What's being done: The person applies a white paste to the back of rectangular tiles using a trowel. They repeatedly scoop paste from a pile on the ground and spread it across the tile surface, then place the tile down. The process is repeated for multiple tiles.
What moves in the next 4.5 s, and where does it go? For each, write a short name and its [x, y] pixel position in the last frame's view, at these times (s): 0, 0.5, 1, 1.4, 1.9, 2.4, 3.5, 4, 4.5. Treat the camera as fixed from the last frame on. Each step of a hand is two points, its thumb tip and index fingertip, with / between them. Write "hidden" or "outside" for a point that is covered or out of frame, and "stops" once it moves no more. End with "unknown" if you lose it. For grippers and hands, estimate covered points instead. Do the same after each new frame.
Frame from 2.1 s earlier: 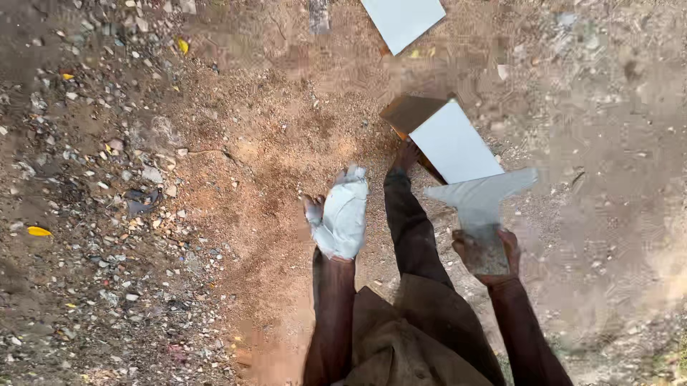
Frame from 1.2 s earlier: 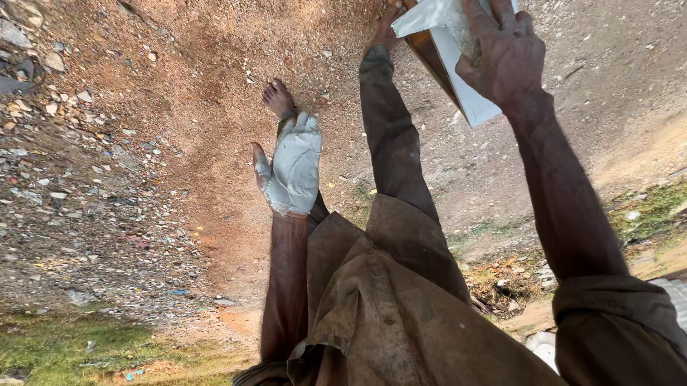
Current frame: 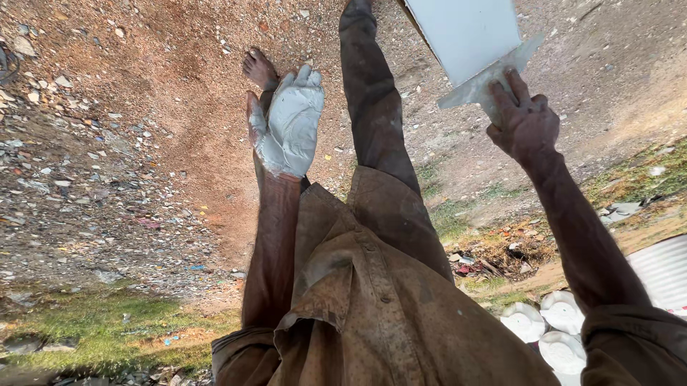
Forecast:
T-shaped putty scraper: [492, 84] [483, 130] [369, 124] [433, 88] [407, 90] [326, 67] hidden hidden hidden
left hand: [246, 97]/[293, 71] [322, 79]/[383, 74] [250, 77]/[325, 26] [216, 77]/[279, 28] [173, 74]/[245, 30] outside unknown
right hand: [490, 133]/[495, 89] [505, 171]/[462, 135] [385, 174]/[377, 117] [429, 129]/[437, 82] [409, 120]/[408, 72] [361, 120]/[314, 31] unknown

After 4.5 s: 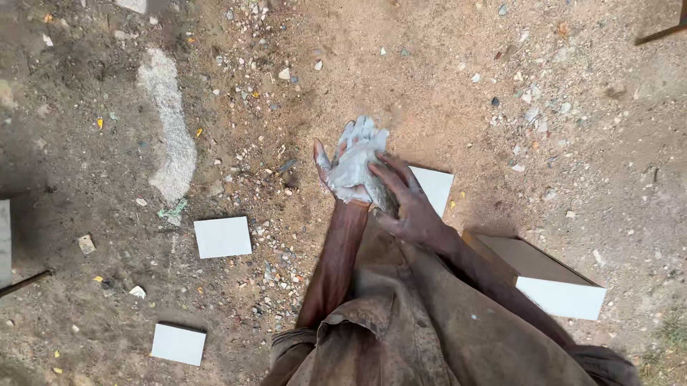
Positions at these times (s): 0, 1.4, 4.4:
T-shaped putty scraper: [367, 174] outside hidden
left hand: [314, 148]/[352, 118] outside outside
right hand: [382, 216]/[374, 167] outside unknown

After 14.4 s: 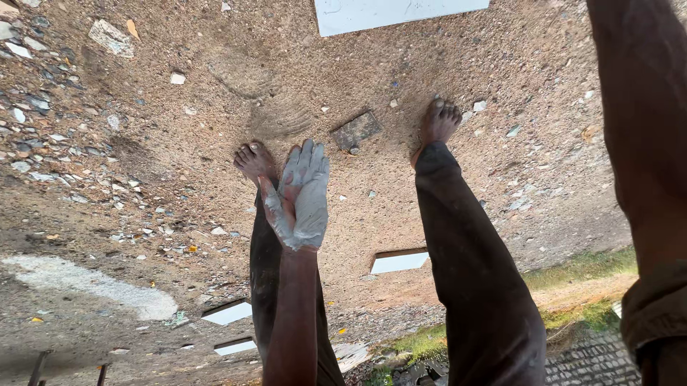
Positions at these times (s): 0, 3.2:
left hand: [255, 178]/[297, 147] [225, 187]/[276, 147]
right hand: [438, 67]/[450, 54] [363, 47]/[373, 34]

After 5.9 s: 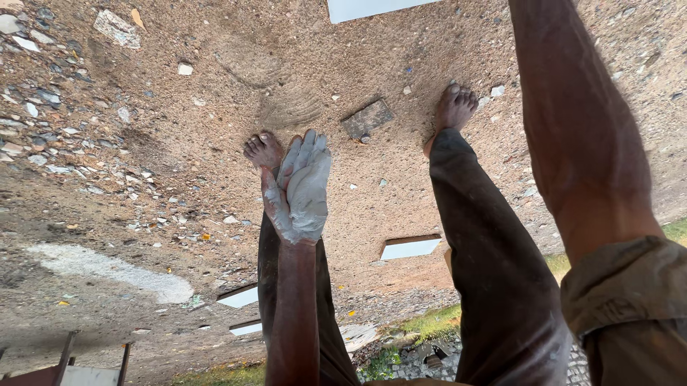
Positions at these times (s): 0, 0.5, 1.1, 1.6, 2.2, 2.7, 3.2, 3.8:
T-shaped putty scraper: hidden [446, 60] [493, 241] outside hidden hidden hidden hidden
left hand: [259, 171]/[299, 139] [261, 161]/[305, 125] [313, 198]/[403, 164] unknown

